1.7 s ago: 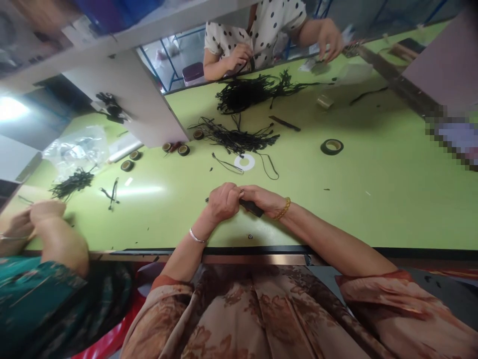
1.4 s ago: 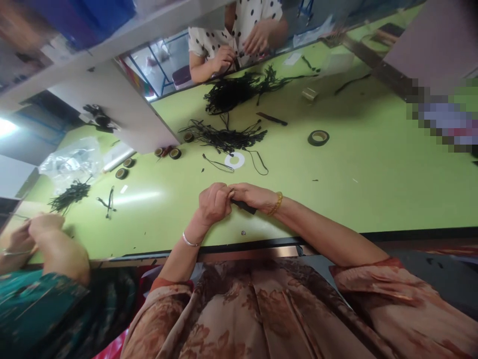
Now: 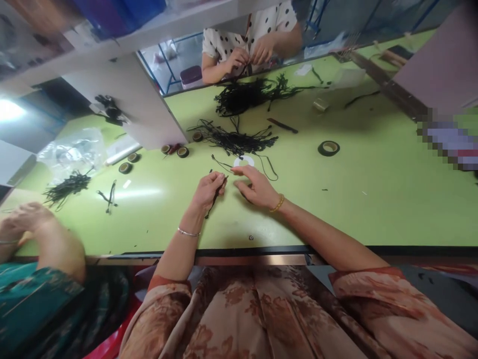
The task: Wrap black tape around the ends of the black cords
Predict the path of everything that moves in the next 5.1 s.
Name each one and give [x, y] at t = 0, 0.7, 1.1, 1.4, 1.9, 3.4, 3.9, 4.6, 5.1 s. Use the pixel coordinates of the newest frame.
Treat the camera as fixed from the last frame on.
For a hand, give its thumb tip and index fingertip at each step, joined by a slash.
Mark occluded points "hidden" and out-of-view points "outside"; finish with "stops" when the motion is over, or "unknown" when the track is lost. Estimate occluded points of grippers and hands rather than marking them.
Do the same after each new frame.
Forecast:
black tape roll: [246, 209] [249, 196] stops
black cord: [217, 195] [234, 192] [241, 186] [237, 187] [237, 186] [175, 183] [172, 187] [211, 186] [202, 185]
left hand: [228, 175]/[223, 183] [239, 188]/[234, 194] [237, 189]/[239, 191] [235, 189]/[236, 196] [236, 189]/[236, 197] [195, 177]/[194, 170] [187, 173]/[192, 171] [211, 187]/[210, 192] [201, 180]/[201, 176]
right hand: [236, 184]/[229, 175] [237, 184]/[241, 189] [242, 178]/[248, 182] [236, 188]/[239, 184] [237, 185]/[241, 185] [249, 183]/[248, 183] [249, 184]/[247, 184] [213, 189]/[213, 189] [216, 185]/[219, 189]

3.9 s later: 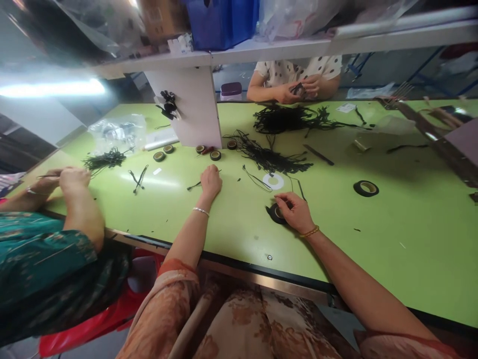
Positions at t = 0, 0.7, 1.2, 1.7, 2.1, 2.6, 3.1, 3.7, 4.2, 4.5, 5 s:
black cord: [199, 183] [240, 193] [229, 188] [212, 174] [204, 176] [196, 181] [203, 176] [201, 174] [205, 168] [197, 176] [201, 168]
left hand: [216, 174]/[221, 173] [242, 193]/[238, 198] [233, 184]/[233, 180] [222, 176]/[222, 177] [212, 172]/[209, 176] [186, 169]/[183, 173] [208, 173]/[208, 176] [216, 175]/[214, 182] [219, 180]/[218, 181] [201, 172]/[197, 175] [225, 179]/[223, 180]
right hand: [278, 200]/[275, 200] [241, 196]/[240, 196] [245, 193]/[246, 197] [221, 183]/[225, 185] [215, 185]/[218, 190] [209, 189]/[210, 195] [214, 186]/[216, 191] [214, 182]/[217, 188] [214, 175]/[222, 180] [211, 184]/[215, 189] [223, 185]/[227, 189]

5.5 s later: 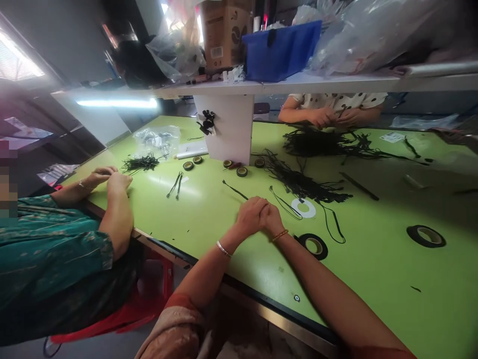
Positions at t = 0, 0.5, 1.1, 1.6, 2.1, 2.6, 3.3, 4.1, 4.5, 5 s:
black tape roll: [313, 246] [313, 246] [313, 246] [313, 246] [313, 246] [313, 246] [310, 235] [302, 229] stops
black cord: [285, 205] [285, 205] [272, 189] [276, 200] [275, 211] [293, 217] [298, 204] [319, 220] stops
left hand: [266, 207]/[269, 210] [259, 207]/[264, 207] [246, 201]/[251, 200] [258, 204]/[260, 200] [266, 202]/[262, 196] [279, 218]/[282, 220] [285, 215]/[278, 213] [291, 214]/[281, 217] [295, 219]/[283, 219] [296, 223]/[284, 217]
right hand: [254, 211]/[258, 213] [260, 206]/[262, 213] [272, 196]/[270, 195] [286, 204]/[286, 206] [285, 214]/[283, 217] [303, 220]/[305, 228] [305, 238]/[302, 228] [294, 226]/[294, 219] stops

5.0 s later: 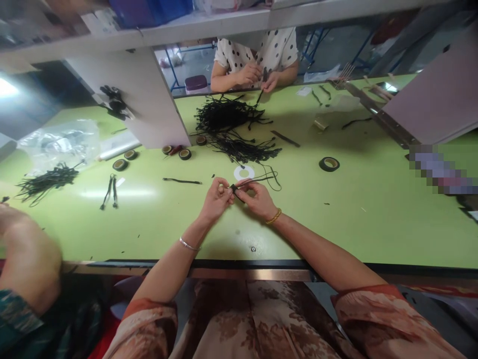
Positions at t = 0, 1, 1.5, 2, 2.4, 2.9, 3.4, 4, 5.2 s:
black cord: [252, 181] [259, 188] [266, 190] [270, 194] [243, 203] [235, 190] [243, 176] [268, 197] [265, 197]
left hand: [236, 189]/[228, 188] [233, 193]/[231, 199] [239, 196]/[236, 205] [243, 203]/[241, 208] [243, 204]/[240, 210] [231, 193]/[232, 196] [234, 190]/[230, 197] [238, 204]/[240, 207] [238, 202]/[237, 203]
right hand: [236, 191]/[235, 188] [245, 199]/[234, 184] [259, 176]/[244, 177] [264, 181]/[248, 173] [258, 188]/[253, 175] [248, 206]/[244, 196] [251, 194]/[240, 187] [255, 178]/[249, 185] [256, 205]/[244, 188]

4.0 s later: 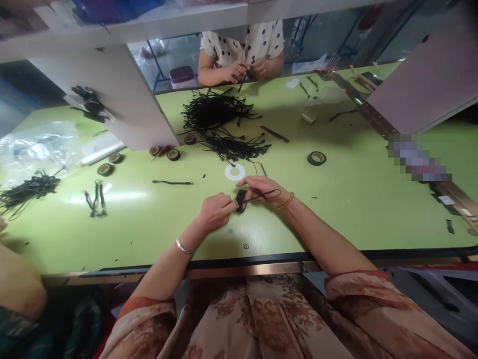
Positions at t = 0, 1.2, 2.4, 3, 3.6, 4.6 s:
black cord: [258, 196] [256, 196] [239, 181] [257, 199] [260, 196] [238, 181]
left hand: [230, 205]/[232, 208] [230, 202]/[230, 203] [225, 195]/[224, 204] [240, 214]/[235, 217] [234, 204]/[233, 202] [229, 196]/[225, 204]
right hand: [245, 179]/[239, 185] [247, 206]/[235, 190] [242, 195]/[237, 189] [242, 192]/[237, 184] [249, 205]/[238, 185] [239, 208]/[238, 195]

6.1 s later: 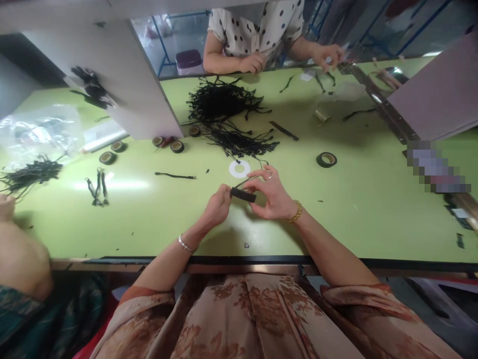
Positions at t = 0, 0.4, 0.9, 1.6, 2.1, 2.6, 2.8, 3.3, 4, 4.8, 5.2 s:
black cord: [240, 183] [238, 181] [241, 181] [258, 206] [239, 179] [240, 183] [239, 183] [237, 180] [254, 196] [233, 193] [236, 183]
left hand: [230, 193]/[232, 196] [225, 191]/[227, 195] [229, 191]/[226, 199] [243, 210]/[238, 214] [232, 188]/[231, 197] [232, 188]/[226, 200] [230, 192]/[228, 200] [227, 192]/[229, 197] [243, 209]/[238, 214] [232, 189]/[230, 199] [231, 188]/[228, 196]
right hand: [252, 203]/[243, 191] [243, 206]/[237, 194] [243, 189]/[249, 196] [252, 188]/[253, 178] [249, 201]/[245, 190] [242, 209]/[240, 193] [237, 208]/[238, 187] [237, 205]/[234, 186] [240, 191]/[242, 183] [250, 200]/[250, 184] [246, 208]/[245, 191]

